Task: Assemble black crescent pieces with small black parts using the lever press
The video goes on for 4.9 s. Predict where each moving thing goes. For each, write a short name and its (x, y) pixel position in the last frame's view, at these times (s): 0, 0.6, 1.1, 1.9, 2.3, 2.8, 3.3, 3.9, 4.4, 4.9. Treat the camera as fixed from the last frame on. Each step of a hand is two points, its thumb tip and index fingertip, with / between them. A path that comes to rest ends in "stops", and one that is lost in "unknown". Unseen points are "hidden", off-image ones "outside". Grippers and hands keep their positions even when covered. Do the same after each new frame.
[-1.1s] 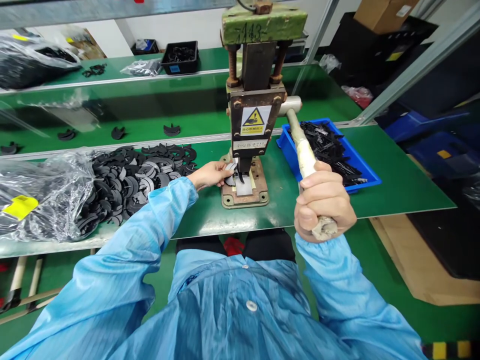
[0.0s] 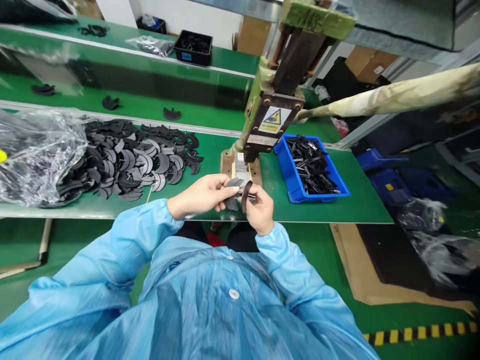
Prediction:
tape-wrapped press lever: (390, 97) (390, 97) (390, 97) (390, 97) (390, 97) (390, 97) (390, 97) (390, 97) (390, 97) (409, 97)
black crescent piece: (233, 192) (234, 197) (239, 196) (228, 113) stops
small black clip part: hidden hidden hidden hidden hidden hidden (328, 173) (254, 209) (255, 210) (239, 167)
left hand: (245, 191)/(229, 195) (240, 187)/(227, 189) (238, 195)/(228, 198) (225, 136)/(220, 138) (221, 178)/(210, 187) (225, 186)/(212, 194) (223, 185)/(211, 193) (249, 216)/(252, 206) (247, 214)/(248, 207) (234, 167)/(237, 168)
right hand: (238, 200)/(239, 194) (240, 202)/(239, 200) (242, 205)/(239, 198) (307, 201)/(304, 196) (306, 185)/(312, 176) (305, 177)/(311, 172) (328, 172)/(325, 170) (257, 215)/(263, 195) (258, 214)/(265, 192) (475, 124)/outside

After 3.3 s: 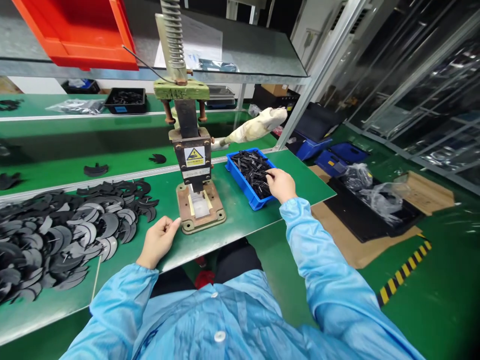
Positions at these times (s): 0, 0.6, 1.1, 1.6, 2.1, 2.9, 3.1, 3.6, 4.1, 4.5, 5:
tape-wrapped press lever: (253, 129) (253, 129) (253, 129) (251, 129) (235, 165) (232, 174) stops
small black clip part: (268, 175) (210, 235) (212, 235) (192, 197) (198, 196) stops
black crescent piece: hidden hidden hidden hidden hidden (146, 200) (150, 203) (163, 198) (185, 195) (190, 198) (193, 197)
left hand: (179, 220)/(170, 233) (207, 243)/(207, 232) (206, 242)/(206, 234) (186, 199)/(190, 198) (190, 200)/(196, 198) (145, 206)/(151, 197) (149, 207)/(153, 200) (175, 202)/(157, 202) (193, 195)/(184, 195) (197, 192)/(185, 197) (198, 193)/(188, 199)
right hand: (266, 175)/(264, 173) (216, 239)/(212, 219) (217, 237)/(213, 215) (278, 142)/(272, 98) (238, 192)/(245, 191) (232, 210)/(238, 214) (233, 211)/(239, 214) (231, 212)/(238, 214) (231, 213)/(238, 215) stops

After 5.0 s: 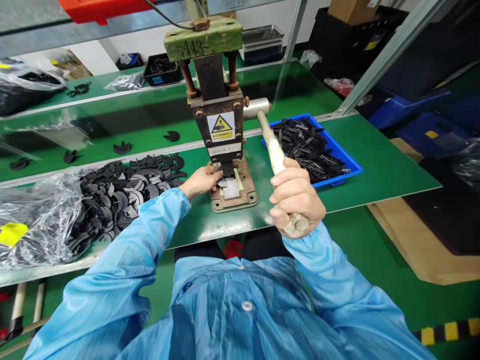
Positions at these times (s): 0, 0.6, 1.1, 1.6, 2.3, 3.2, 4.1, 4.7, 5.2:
tape-wrapped press lever: (275, 155) (274, 155) (273, 152) (273, 153) (273, 154) (273, 154) (271, 154) (272, 140) (330, 55)
small black clip part: (229, 176) hidden hidden hidden hidden hidden hidden hidden (222, 199)
black crescent piece: (221, 180) (219, 177) (216, 181) (216, 181) (216, 181) (216, 181) (216, 181) (211, 181) (154, 228)
black crescent piece: hidden hidden hidden (179, 173) (189, 178) (191, 175) (211, 178) (211, 180) (175, 216)
left hand: (229, 173)/(218, 179) (227, 177)/(224, 178) (176, 177)/(182, 169) (184, 180)/(188, 172) (193, 185)/(193, 176) (204, 182)/(197, 175) (222, 175)/(213, 177) (224, 175)/(216, 179) (202, 198)/(200, 203)
right hand: (267, 212)/(276, 211) (269, 210)/(277, 211) (270, 206)/(276, 209) (270, 207)/(276, 209) (269, 206)/(276, 209) (269, 206)/(277, 209) (271, 208)/(276, 209) (284, 183)/(300, 140) (226, 208)/(223, 193)

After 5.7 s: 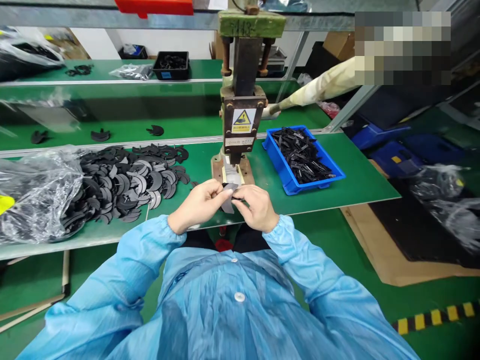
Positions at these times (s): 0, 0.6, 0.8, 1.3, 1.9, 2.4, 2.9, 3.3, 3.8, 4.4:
tape-wrapped press lever: (334, 80) (334, 80) (334, 80) (334, 80) (334, 80) (334, 80) (334, 80) (334, 80) (309, 130) (284, 150)
black crescent piece: (228, 199) (213, 158) (201, 144) (189, 125) stops
small black clip part: hidden hidden hidden hidden (293, 162) (301, 171) (249, 210) (231, 177) (232, 170) (233, 170)
left hand: (231, 191)/(215, 201) (212, 163)/(205, 172) (199, 146)/(194, 149) (192, 147)/(192, 146) (200, 203)/(200, 198) (215, 201)/(214, 192) (244, 218)/(244, 207) (225, 181)/(227, 179) (225, 173)/(230, 173) (190, 180)/(189, 176)
right hand: (233, 202)/(233, 201) (257, 199)/(256, 190) (267, 206)/(264, 201) (305, 178)/(303, 175) (289, 164)/(290, 161) (302, 170)/(301, 168) (253, 212)/(251, 206) (289, 174)/(298, 150) (317, 137)/(314, 139) (278, 191)/(284, 194)

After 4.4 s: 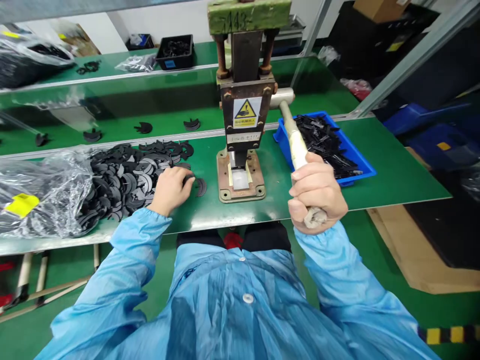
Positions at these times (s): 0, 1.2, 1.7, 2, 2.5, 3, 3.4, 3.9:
black crescent piece: (200, 186) (221, 172) (231, 173) (232, 173) (231, 172) (232, 169) (234, 171) (236, 170)
left hand: (194, 179)/(193, 175) (223, 172)/(214, 171) (237, 165)/(227, 168) (239, 169)/(229, 168) (239, 171)/(232, 167) (234, 159)/(228, 167) (239, 162)/(231, 163) (192, 159)/(194, 157)

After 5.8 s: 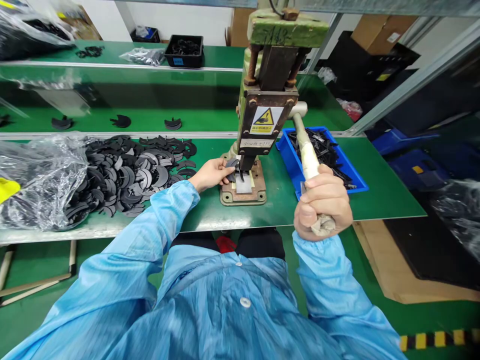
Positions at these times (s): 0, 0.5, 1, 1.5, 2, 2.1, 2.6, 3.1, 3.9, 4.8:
tape-wrapped press lever: (308, 159) (309, 160) (309, 160) (309, 159) (421, 72) stops
black crescent piece: (241, 174) (241, 174) (241, 174) (241, 174) (237, 177) (238, 182) (247, 202) (243, 195) (243, 194) hidden
small black clip part: hidden hidden hidden hidden (242, 176) (243, 183) (254, 204) (251, 206) (251, 205) hidden
black crescent piece: (232, 167) (232, 169) (233, 169) (232, 171) (225, 178) (225, 182) (234, 201) (232, 199) (239, 204) (218, 170)
left hand: (239, 169)/(230, 171) (237, 170)/(229, 173) (239, 170)/(228, 173) (239, 172)/(229, 175) (233, 173)/(222, 181) (233, 180)/(222, 188) (247, 195)/(231, 206) (242, 202)/(229, 193) (242, 203)/(230, 209) (223, 166)/(217, 172)
right hand: (300, 205)/(307, 209) (303, 207)/(308, 210) (307, 208)/(308, 212) (310, 207)/(309, 210) (299, 158)/(314, 141) (261, 183)/(266, 170) (244, 202)/(243, 199) (243, 208)/(243, 208) (246, 209)/(245, 204) (267, 209)/(264, 200)

